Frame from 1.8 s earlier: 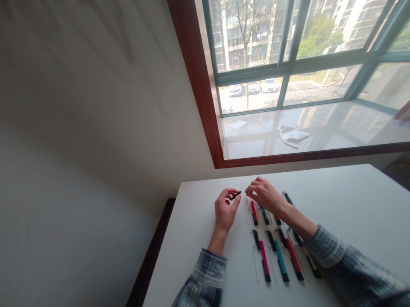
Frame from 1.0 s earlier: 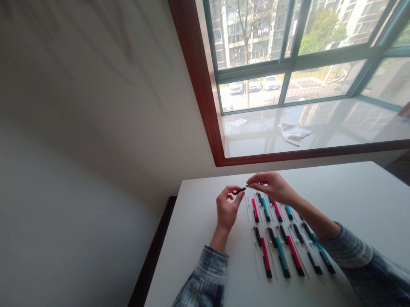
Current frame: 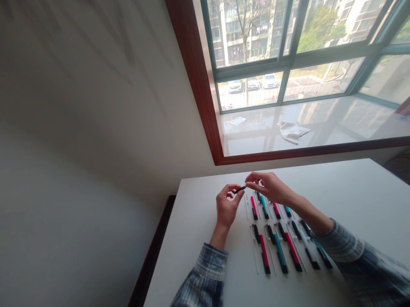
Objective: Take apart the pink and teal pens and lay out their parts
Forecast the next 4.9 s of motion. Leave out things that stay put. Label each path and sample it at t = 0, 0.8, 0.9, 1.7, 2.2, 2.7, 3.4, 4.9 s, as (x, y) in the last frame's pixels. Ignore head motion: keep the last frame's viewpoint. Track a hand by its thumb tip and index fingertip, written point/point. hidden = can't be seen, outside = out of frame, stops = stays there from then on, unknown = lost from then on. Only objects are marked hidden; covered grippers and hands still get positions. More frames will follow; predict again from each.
black pen grip section: (240, 189) (239, 190) (239, 190) (239, 190) (236, 183) (237, 182) (237, 180) (232, 179)
pink pen barrel: (254, 207) (254, 207) (254, 207) (254, 207) (254, 207) (254, 204) (242, 189) (239, 188)
left hand: (244, 190)/(243, 188) (245, 190)/(243, 188) (245, 190)/(243, 188) (245, 190)/(242, 187) (241, 185)/(238, 182) (241, 185)/(238, 182) (241, 184)/(241, 181) (239, 182)/(237, 180)
right hand: (246, 185)/(247, 187) (246, 189)/(247, 187) (246, 188)/(248, 189) (246, 189)/(249, 193) (251, 203)/(242, 187) (259, 218)/(245, 193) (249, 196)/(231, 174) (252, 197)/(250, 198)

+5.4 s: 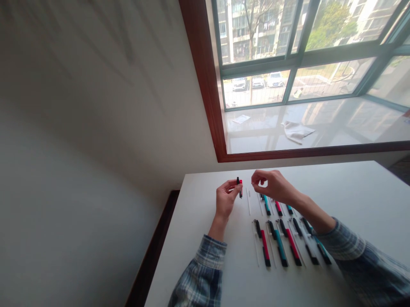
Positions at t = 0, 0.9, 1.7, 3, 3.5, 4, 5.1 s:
black pen grip section: (238, 181) (244, 184) (239, 181) (235, 172) (224, 175) (244, 184) (240, 179)
pink pen barrel: (241, 188) (244, 190) (241, 186) (240, 177) (229, 180) (245, 188) (244, 185)
thin white ink refill: (249, 203) (249, 203) (249, 203) (244, 196) (246, 183) (252, 171) (241, 172)
left hand: (244, 185)/(242, 182) (249, 186)/(248, 184) (245, 184)/(242, 180) (241, 173)/(239, 172) (230, 177)/(228, 175) (248, 187)/(247, 184) (247, 182)/(244, 179)
right hand: (255, 185)/(255, 185) (251, 183)/(246, 178) (252, 181)/(247, 178) (254, 196)/(253, 201) (255, 186)/(251, 186) (250, 177)/(251, 178) (254, 186)/(251, 187)

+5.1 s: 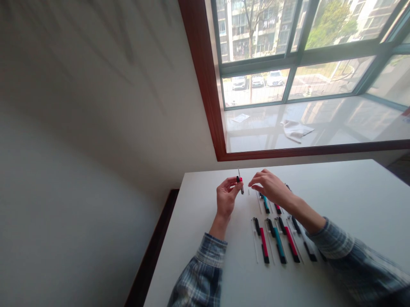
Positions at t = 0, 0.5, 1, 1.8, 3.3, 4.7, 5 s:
black pen grip section: (238, 179) (239, 178) (238, 186) (240, 186) (243, 184) (262, 164) (255, 166)
thin white ink refill: (239, 172) (240, 171) (244, 179) (247, 180) (248, 177) (245, 180) (244, 180)
small pen spring: (249, 191) (250, 191) (253, 171) (250, 174) hidden hidden hidden
right hand: (252, 186)/(248, 187) (251, 190)/(250, 194) (254, 172)/(254, 169) (251, 175)/(251, 169) (246, 182)/(246, 185) (257, 169)/(257, 163) (256, 169)/(252, 165)

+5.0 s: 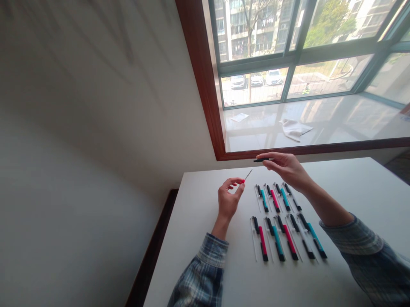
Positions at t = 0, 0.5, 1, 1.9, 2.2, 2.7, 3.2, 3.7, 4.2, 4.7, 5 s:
black pen grip section: (260, 159) (261, 165) (258, 166) (251, 177) (251, 177) (252, 178) (253, 181) (253, 180) (253, 179) (254, 179) (255, 182)
silver pen tip: (264, 156) (267, 160) (264, 160) (256, 172) (256, 173) (257, 173) (259, 178) stops
right hand: (262, 163)/(256, 159) (263, 166)/(260, 162) (263, 166)/(258, 161) (255, 175)/(250, 174) (254, 177)/(253, 176) (257, 179)/(254, 171) (255, 177)/(264, 183) (256, 178)/(260, 180) (257, 179)/(258, 179) (256, 181)/(257, 178) (255, 179)/(263, 185)

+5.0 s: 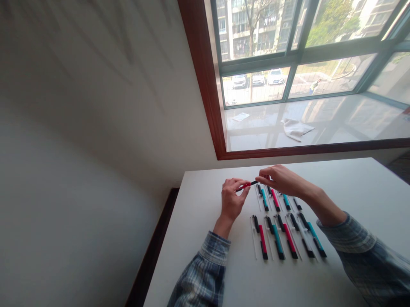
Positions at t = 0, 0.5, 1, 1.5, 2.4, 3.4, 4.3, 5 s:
black pen grip section: (254, 182) (254, 182) (254, 182) (246, 175) (233, 167) hidden hidden hidden
pink pen barrel: (243, 187) (244, 187) (243, 187) (243, 182) (241, 181) (249, 176) (229, 184) (228, 185)
silver pen tip: (260, 176) (260, 177) (260, 178) (249, 169) (230, 161) hidden hidden hidden
left hand: (250, 186)/(251, 183) (250, 186)/(252, 183) (249, 186)/(251, 183) (244, 182)/(244, 179) (238, 174)/(239, 174) (249, 186)/(248, 181) (226, 189)/(228, 191) (228, 186)/(228, 185)
right hand: (255, 180)/(263, 185) (255, 179)/(263, 185) (256, 182)/(258, 182) (254, 179)/(253, 168) (244, 197)/(236, 194) (253, 171)/(248, 168) (260, 174)/(256, 176) (262, 185)/(256, 177)

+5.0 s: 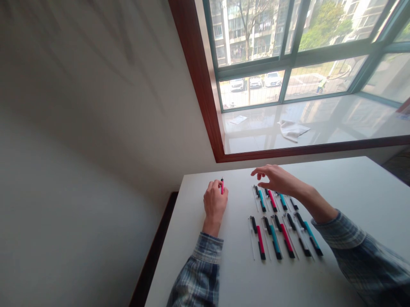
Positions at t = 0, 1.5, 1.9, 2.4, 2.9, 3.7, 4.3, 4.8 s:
black pen grip section: (257, 191) (257, 191) (259, 189) (251, 180) (243, 183) stops
silver pen tip: (254, 187) (254, 187) (254, 187) (254, 187) (254, 187) (249, 178) (248, 182) (249, 182)
left hand: (223, 188)/(224, 187) (235, 187)/(237, 187) (235, 186)/(238, 186) (242, 183)/(241, 184) (244, 187)/(243, 185) stops
right hand: (257, 185)/(251, 177) (262, 192)/(250, 177) (262, 195)/(249, 178) (253, 188)/(242, 173) (253, 183)/(250, 180) (250, 180)/(248, 179) (249, 182)/(247, 181) (248, 180)/(251, 186)

